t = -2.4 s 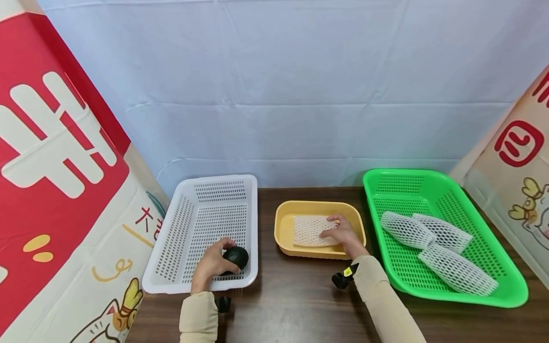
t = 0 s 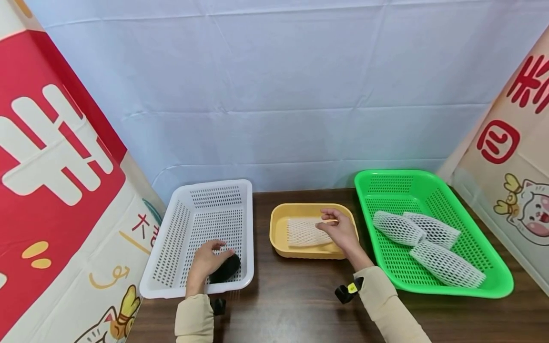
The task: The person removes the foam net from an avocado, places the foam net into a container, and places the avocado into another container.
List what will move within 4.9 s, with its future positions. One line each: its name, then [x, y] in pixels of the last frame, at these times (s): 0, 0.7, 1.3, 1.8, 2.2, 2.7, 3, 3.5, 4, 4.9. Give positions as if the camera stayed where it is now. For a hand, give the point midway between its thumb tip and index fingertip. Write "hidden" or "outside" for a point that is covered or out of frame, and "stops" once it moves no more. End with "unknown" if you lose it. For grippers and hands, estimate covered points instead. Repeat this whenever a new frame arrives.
left hand: [235, 246] [230, 225] [235, 224] [250, 223] [264, 226] [280, 228] [289, 232] [304, 237] [316, 242] [337, 252]
right hand: [325, 217] [330, 214] [337, 213] [344, 212] [355, 212] [364, 217] [370, 220] [377, 224] [386, 226] [404, 228]

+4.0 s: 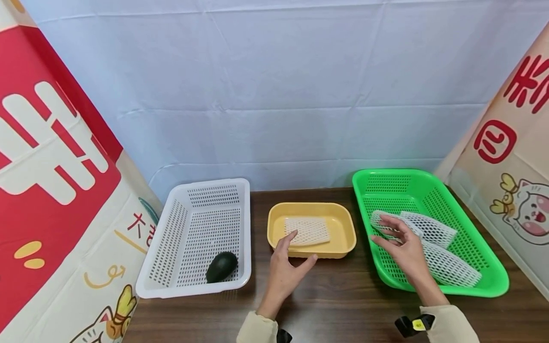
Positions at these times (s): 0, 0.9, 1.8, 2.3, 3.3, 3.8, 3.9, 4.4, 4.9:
left hand: [313, 242] [334, 252] [358, 257] [368, 261] [378, 265] [383, 263] [383, 263] [388, 263] [390, 264]
right hand: [383, 225] [401, 228] [421, 232] [432, 236] [448, 241] [451, 242] [451, 242] [454, 247] [448, 249]

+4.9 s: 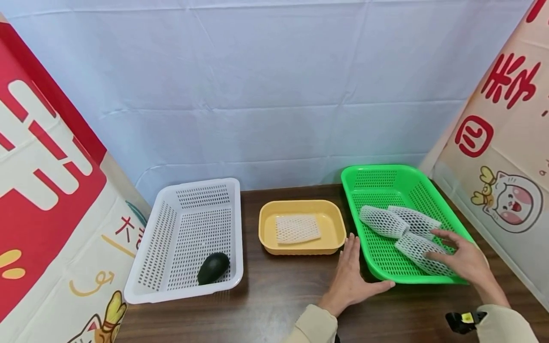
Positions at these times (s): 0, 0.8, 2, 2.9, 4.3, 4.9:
white foam net: [422, 253] [422, 253] hidden [422, 252] [432, 251] [433, 249]
dark green avocado: [424, 255] [424, 255] hidden [424, 252] [432, 250] [433, 248]
left hand: [379, 257] [382, 254] [384, 252] [383, 252] [389, 253] [380, 246]

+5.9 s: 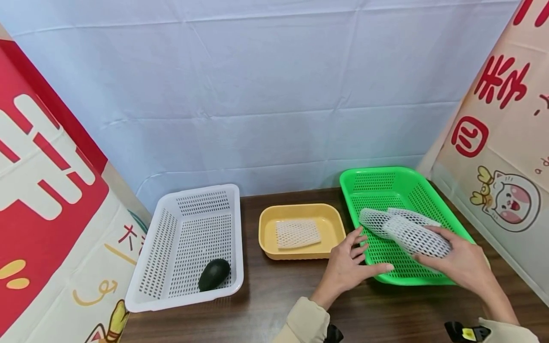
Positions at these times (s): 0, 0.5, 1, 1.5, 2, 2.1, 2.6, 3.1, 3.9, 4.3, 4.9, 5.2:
white foam net: [417, 238] [412, 240] [402, 247] [391, 257] [385, 259] [385, 259] [385, 254] [377, 250] [362, 250] [347, 254] [333, 257] [327, 260]
dark green avocado: [420, 240] [415, 242] [405, 249] [393, 258] [386, 260] [386, 260] [385, 255] [377, 251] [362, 251] [347, 255] [332, 258] [325, 261]
left hand: [380, 244] [376, 243] [371, 240] [373, 241] [377, 249] [378, 250] [374, 246] [366, 242] [352, 244] [339, 250] [326, 254] [321, 258]
right hand: [428, 241] [421, 241] [409, 248] [397, 258] [393, 261] [392, 261] [396, 251] unknown

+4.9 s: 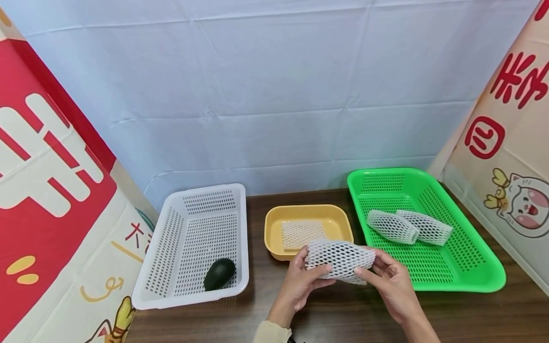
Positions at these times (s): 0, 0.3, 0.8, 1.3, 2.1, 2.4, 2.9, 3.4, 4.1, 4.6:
white foam net: [340, 260] [334, 263] [324, 271] [318, 276] [314, 291] [313, 295] [312, 302] [313, 306] stops
dark green avocado: [339, 261] [332, 264] [322, 271] [315, 276] [310, 291] [310, 295] [309, 303] [309, 306] stops
left hand: [333, 257] [328, 261] [318, 267] [312, 272] [309, 287] [309, 293] [309, 299] stops
right hand: [365, 259] [358, 262] [349, 268] [342, 275] [336, 290] [335, 295] [333, 299] stops

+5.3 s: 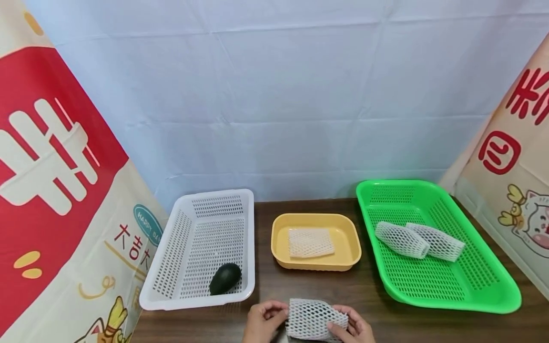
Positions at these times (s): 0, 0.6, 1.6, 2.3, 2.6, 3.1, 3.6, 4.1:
white foam net: [315, 319] [318, 318] [320, 318] [326, 318] [332, 316] [344, 308] [342, 286] [342, 257]
dark green avocado: [311, 319] [309, 319] [308, 319] [300, 318] [298, 315] [286, 303] [265, 285] [233, 271]
left hand: [295, 309] [305, 319] [304, 321] [303, 317] [301, 314] [285, 305] [265, 288] [236, 267]
right hand: [335, 313] [336, 313] [341, 311] [346, 311] [351, 306] [369, 291] [363, 276] [357, 249]

